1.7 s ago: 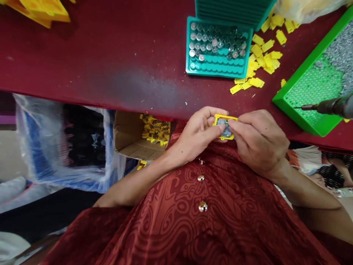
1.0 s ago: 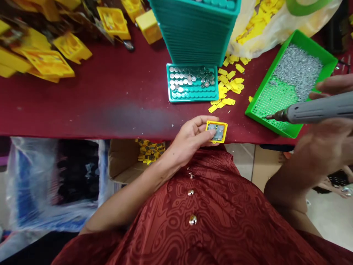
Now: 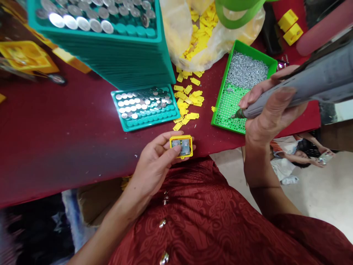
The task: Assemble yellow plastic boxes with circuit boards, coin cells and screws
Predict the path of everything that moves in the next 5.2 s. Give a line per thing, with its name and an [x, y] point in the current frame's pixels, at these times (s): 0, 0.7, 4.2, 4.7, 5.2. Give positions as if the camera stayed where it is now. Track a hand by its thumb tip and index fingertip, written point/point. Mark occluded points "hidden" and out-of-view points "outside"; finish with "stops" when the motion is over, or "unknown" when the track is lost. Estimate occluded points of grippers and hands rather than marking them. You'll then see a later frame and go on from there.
yellow plastic box with circuit board: [181, 146] [182, 146] [197, 164] [179, 153] [157, 149]
grey electric screwdriver: [309, 82] [301, 86] hidden hidden [222, 137]
left hand: [190, 142]/[183, 135] [190, 143]/[184, 135] [200, 165]/[200, 171] [178, 152]/[180, 134] [153, 145]/[161, 131]

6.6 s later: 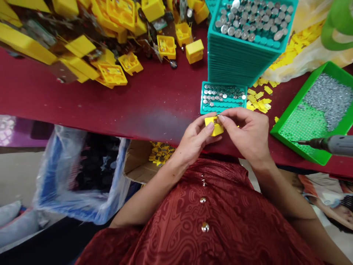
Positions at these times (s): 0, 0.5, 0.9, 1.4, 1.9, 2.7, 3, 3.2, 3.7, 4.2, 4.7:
yellow plastic box with circuit board: [214, 126] [217, 127] [203, 126] [202, 122] [212, 122] [220, 129] [225, 132] [225, 131] [225, 134] [227, 136] [220, 131]
left hand: [219, 121]/[218, 117] [216, 123]/[220, 115] [207, 121]/[207, 116] [203, 120]/[201, 111] [219, 124]/[214, 113] [222, 136]/[224, 123] [229, 137]/[229, 126] [232, 134]/[228, 122] [232, 134]/[232, 127] [231, 135]/[229, 126] [227, 131]/[225, 124]
right hand: [220, 116]/[215, 117] [216, 121]/[225, 123] [221, 103]/[218, 106] [216, 107]/[215, 110] [215, 120]/[216, 124] [220, 130]/[231, 125] [221, 132]/[234, 128] [227, 127]/[238, 124] [239, 130]/[237, 134] [236, 132]/[233, 135] [241, 123]/[235, 121]

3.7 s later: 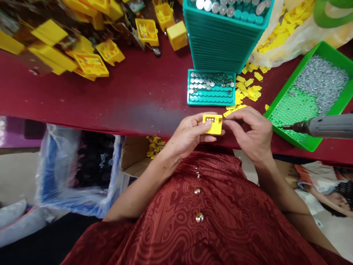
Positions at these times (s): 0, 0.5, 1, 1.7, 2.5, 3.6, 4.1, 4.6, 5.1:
yellow plastic box with circuit board: [212, 124] [214, 125] [207, 121] [204, 120] [206, 120] [209, 124] [212, 130] [221, 135] [226, 136]
small yellow battery cover: [228, 113] [228, 113] [228, 114] [225, 123] [228, 128] [210, 120] [212, 127] [222, 131] [227, 132]
left hand: [219, 123]/[220, 116] [218, 125]/[217, 116] [214, 120]/[214, 113] [209, 117]/[209, 110] [212, 123]/[209, 110] [214, 122]/[212, 115] [218, 136]/[216, 120] [228, 140]/[226, 124] [231, 137]/[230, 129]
right hand: [226, 119]/[224, 123] [224, 121]/[221, 124] [230, 113]/[224, 111] [228, 125]/[223, 124] [230, 128]/[226, 129] [213, 119]/[220, 123] [213, 129]/[214, 124] [219, 134]/[226, 130] [221, 135]/[228, 132]

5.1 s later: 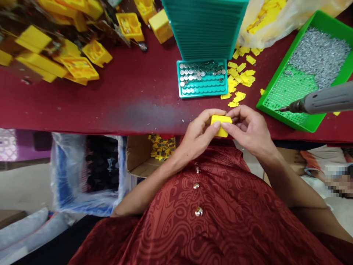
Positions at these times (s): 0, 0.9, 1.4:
yellow plastic box with circuit board: [221, 125] [220, 121] [233, 118]
grey electric screwdriver: [327, 100] [327, 100] outside
small yellow battery cover: [221, 120] [220, 117] [233, 114]
left hand: [226, 125]/[225, 117] [227, 122]/[222, 109] [245, 118]/[232, 109]

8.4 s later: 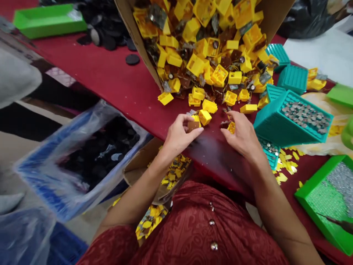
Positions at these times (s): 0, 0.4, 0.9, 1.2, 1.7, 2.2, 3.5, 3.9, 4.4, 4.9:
yellow plastic box with wired circuit board: [231, 128] [236, 153] [226, 161] [223, 159] [224, 150] [236, 165] [240, 183] [251, 183] [252, 186] [253, 187]
yellow plastic box with brown circuit board: [195, 122] [190, 127] stops
left hand: [202, 130]/[194, 121] [190, 133]/[184, 118] [217, 164]/[211, 147] [224, 167]/[223, 153] [234, 157]/[225, 143] [236, 163]/[239, 163] [251, 183]/[254, 182] [258, 184]/[259, 178] [264, 190]/[261, 179] [265, 192]/[260, 179]
right hand: [223, 130]/[224, 114] [229, 148]/[233, 138] [252, 158]/[246, 155] [234, 138]/[231, 142] [243, 140]/[237, 137] [268, 162]/[260, 162] [256, 184]/[251, 187] [261, 189]/[258, 188] [262, 192]/[256, 193] [262, 192]/[257, 191]

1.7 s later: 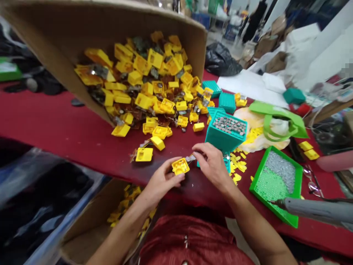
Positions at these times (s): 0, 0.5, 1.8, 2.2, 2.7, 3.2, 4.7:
yellow plastic box with wired circuit board: [180, 167] [193, 178] [204, 195] [210, 192] [212, 194] [213, 195] [216, 192]
left hand: [187, 171]/[182, 160] [192, 176]/[194, 175] [208, 191]/[211, 189] [213, 190]/[215, 184] [217, 193]/[216, 183] [218, 195]/[217, 184] [217, 191]/[220, 182]
right hand: [195, 153]/[190, 152] [214, 167]/[210, 168] [218, 191]/[217, 196] [218, 194]/[216, 193] [219, 197]/[216, 199] [219, 196]/[215, 196] [219, 193]/[217, 195]

